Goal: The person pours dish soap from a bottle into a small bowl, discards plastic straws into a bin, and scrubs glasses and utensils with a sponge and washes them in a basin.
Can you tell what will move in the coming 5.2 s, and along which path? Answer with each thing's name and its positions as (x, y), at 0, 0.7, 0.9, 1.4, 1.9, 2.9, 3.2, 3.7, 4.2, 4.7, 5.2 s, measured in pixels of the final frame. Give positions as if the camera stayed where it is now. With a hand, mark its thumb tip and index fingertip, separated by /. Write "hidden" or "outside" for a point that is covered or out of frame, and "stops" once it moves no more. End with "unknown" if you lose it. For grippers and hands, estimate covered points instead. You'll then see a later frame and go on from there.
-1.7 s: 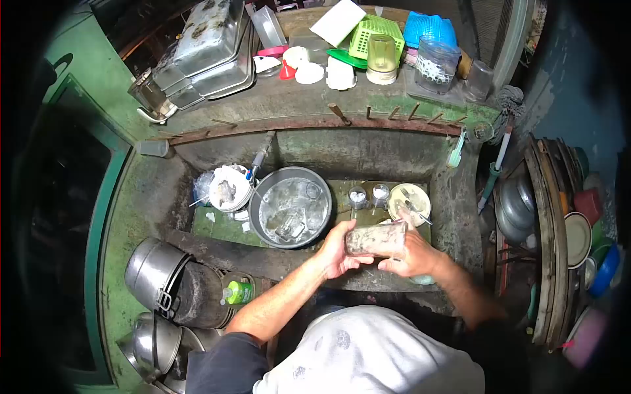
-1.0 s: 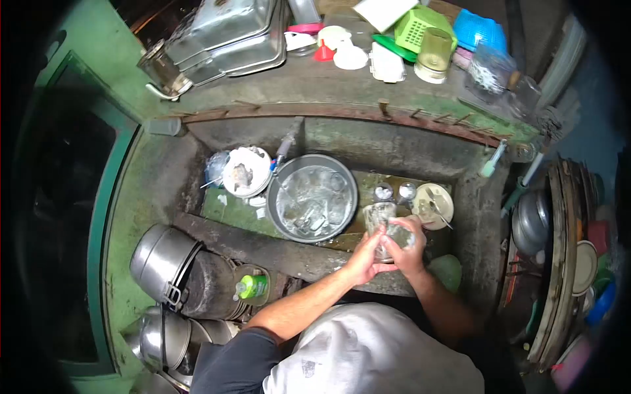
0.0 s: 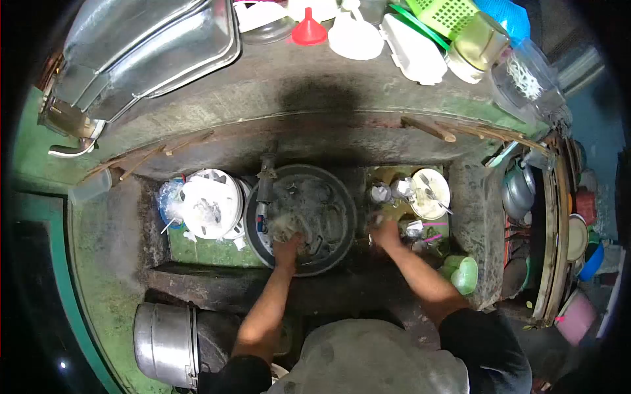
green scrubbing sponge: (378, 225) (398, 237) (397, 244) (397, 248) (358, 269) (385, 252) (233, 292) (417, 265) (408, 280) (398, 248) (445, 269)
clear drinking glass: (380, 195) (381, 213) (391, 212) (392, 219) (331, 264) (300, 311) (301, 309) (283, 237) (282, 235) (344, 260) (418, 295)
crumpled white tissue: (381, 193) hidden hidden hidden (352, 255) (370, 245) (191, 265) hidden hidden hidden hidden
left hand: (301, 234)/(290, 231) (285, 232)/(273, 223) (284, 234)/(278, 231) (312, 242)/(304, 231) (329, 278)/(325, 249) (318, 322)/(296, 297) (318, 322)/(294, 298) (292, 240)/(269, 224) (293, 241)/(270, 222) (344, 263)/(346, 250) (412, 309)/(408, 287)
right hand: (368, 226)/(375, 214) (397, 221)/(394, 222) (403, 229)/(396, 233) (402, 232)/(399, 235) (347, 261)/(346, 260) (371, 251)/(366, 241) (221, 284)/(196, 253) (402, 254)/(404, 246) (398, 272)/(399, 264) (395, 230)/(390, 226) (439, 267)/(445, 245)

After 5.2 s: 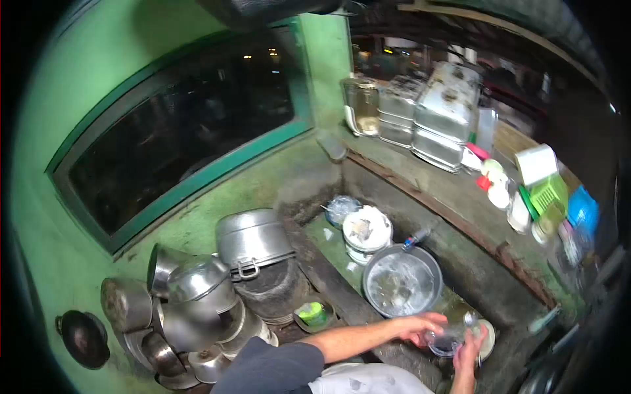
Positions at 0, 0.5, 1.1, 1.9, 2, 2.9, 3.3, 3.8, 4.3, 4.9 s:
green scrubbing sponge: (467, 340) (459, 352) (464, 329) (457, 352) (466, 345) (447, 324) (459, 333) (408, 297) (411, 306) (427, 319)
clear drinking glass: (443, 341) (453, 343) (451, 318) (458, 338) (452, 340) (395, 276) (383, 272) hidden hidden hidden
clear drinking glass: (466, 320) (466, 320) (466, 320) (466, 320) (466, 320) (466, 320) (466, 320) (394, 282) (338, 185) (348, 176)
left hand: (440, 332)/(444, 326) (458, 319)/(460, 322) (448, 314)/(451, 304) (451, 339)/(450, 337) (452, 341)/(451, 333) (401, 279)/(396, 273) (384, 285)/(380, 265) (391, 290)/(390, 269) (337, 190)/(338, 176) (347, 184)/(345, 169)
right hand: (466, 332)/(478, 323) (445, 362)/(450, 340) (449, 329)/(455, 322) (458, 348)/(467, 341) (465, 339)/(470, 335) (447, 320)/(450, 322) (461, 325)/(464, 329) (405, 289)/(407, 289) (407, 296)/(410, 296) (427, 308)/(429, 311)

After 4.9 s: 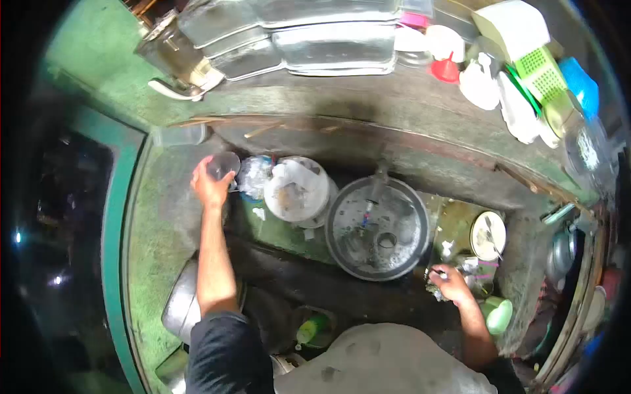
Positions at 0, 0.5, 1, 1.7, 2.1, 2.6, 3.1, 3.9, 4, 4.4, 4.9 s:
green scrubbing sponge: (437, 286) (460, 297) (522, 324) (519, 307) (509, 323) (516, 323) (497, 311) (444, 267) (451, 257) (444, 258) (486, 282)
clear drinking glass: (224, 165) (354, 225) (404, 248) (499, 297) (503, 316) (506, 317) (479, 313) (427, 261) (430, 272) (403, 252) (380, 219)
left hand: (231, 176)/(213, 161) (339, 226)/(351, 225) (414, 240)/(408, 232) (487, 282)/(487, 277) (505, 306)/(502, 296) (503, 306)/(499, 298) (478, 320)/(477, 294) (426, 267)/(424, 254) (424, 272)/(428, 259) (405, 248)/(400, 235) (389, 228)/(367, 211)
right hand: (431, 276)/(433, 270) (456, 290)/(455, 284) (530, 316)/(524, 314) (516, 314)/(528, 298) (501, 331)/(503, 317) (504, 334)/(506, 319) (488, 311)/(483, 307) (444, 254)/(442, 251) (451, 245)/(446, 246) (448, 243)/(446, 242) (487, 268)/(485, 276)

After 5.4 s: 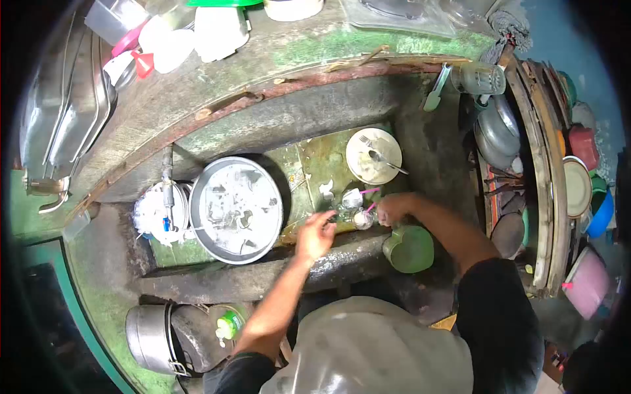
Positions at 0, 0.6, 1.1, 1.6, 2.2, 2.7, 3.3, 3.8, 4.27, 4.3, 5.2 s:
green scrubbing sponge: (386, 219) (411, 203) (367, 221) (366, 211) (286, 249) (227, 274) (382, 187) (384, 168) (386, 166) (385, 164) (352, 249)
pink and yellow plastic straws: (370, 200) (334, 199) (283, 243) (257, 285) (262, 250) (165, 267) (138, 217) stops
crumpled white tissue: (363, 220) (363, 220) (342, 207) (350, 204) (274, 244) (145, 253) hidden hidden hidden hidden hidden
crumpled clear plastic wrapper: (371, 164) (371, 164) (371, 164) (371, 164) (371, 164) (371, 164) (371, 164) (371, 164) (379, 151) (380, 146) (143, 263)
left hand: (329, 226)/(324, 205) (337, 185)/(343, 182) (272, 219)/(279, 218) (237, 270)/(247, 267) (226, 247)/(239, 237) (134, 252)/(139, 253) (167, 256)/(163, 250) (227, 284)/(224, 276) (297, 261)/(299, 253) (298, 261)/(301, 253) (134, 263)/(139, 262)
right hand: (388, 224)/(381, 219) (400, 188)/(402, 187) (354, 217)/(355, 209) (351, 212)/(355, 201) (266, 249)/(267, 241) (214, 265)/(222, 260) (371, 179)/(381, 168) (383, 156)/(388, 154) (387, 156)/(386, 150) (388, 152)/(388, 145) (340, 238)/(340, 234)

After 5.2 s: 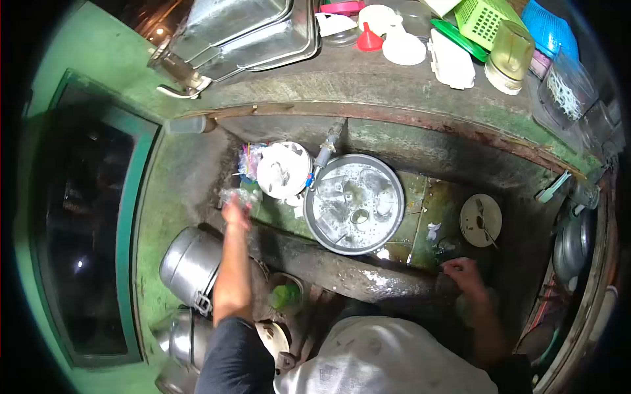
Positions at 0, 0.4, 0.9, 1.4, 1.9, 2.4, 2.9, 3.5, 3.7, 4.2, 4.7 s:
green scrubbing sponge: (449, 283) (439, 298) (468, 313) (491, 348) (488, 332) (433, 312) (412, 310) (477, 310) (481, 301) (479, 312) (445, 302)
clear drinking glass: (447, 249) (447, 249) (447, 249) (449, 246) (378, 224) (330, 202) (240, 165) (347, 219) (405, 254) (454, 281) (446, 273)
crumpled clear plastic wrapper: (241, 198) (223, 170) hidden hidden hidden hidden hidden hidden hidden hidden hidden
left hand: (234, 192)/(238, 195) (213, 164)/(209, 166) (413, 250)/(422, 242) (440, 255)/(452, 237) (384, 233)/(376, 229) (324, 219)/(314, 215) (221, 163)/(231, 165) (352, 226)/(347, 212) (388, 243)/(402, 251) (450, 313)/(461, 275) (439, 317)/(460, 292)
right hand: (446, 269)/(445, 267) (440, 283)/(440, 282) (472, 301)/(468, 301) (499, 334)/(496, 332) (500, 318)/(496, 318) (441, 292)/(438, 293) (424, 292)/(422, 293) (487, 314)/(491, 297) (480, 295)/(488, 284) (474, 312)/(483, 298) (426, 313)/(436, 302)

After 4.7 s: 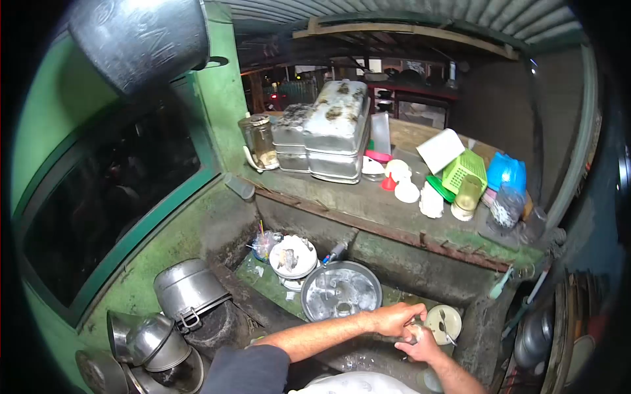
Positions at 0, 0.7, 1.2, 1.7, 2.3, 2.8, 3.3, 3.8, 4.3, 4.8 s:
green scrubbing sponge: (412, 336) (378, 303) (362, 291) (359, 306) (362, 315) (436, 356) (449, 343) (427, 327) (341, 306) (345, 307)
clear drinking glass: (412, 326) (363, 299) (354, 298) (347, 307) (352, 295) (348, 291) (341, 291) hidden hidden hidden
clear drinking glass: hidden hidden hidden hidden hidden (431, 351) (440, 331) (414, 315) (337, 291) (343, 287)
left hand: (409, 335)/(423, 316) (359, 286)/(365, 296) (350, 319)/(360, 312) (339, 302)/(354, 311) (353, 301)/(350, 299) (348, 304)/(334, 289) (335, 301)/(335, 292) (337, 306)/(338, 296) (337, 299)/(339, 284) (341, 292)/(337, 282)
right hand: (398, 344)/(405, 336) (365, 314)/(366, 301) (371, 280)/(373, 286) (357, 299)/(360, 302) (364, 308)/(361, 311) (435, 351)/(438, 353) (442, 338)/(449, 342) (432, 319)/(424, 320) (343, 297)/(345, 297) (358, 293)/(350, 297)

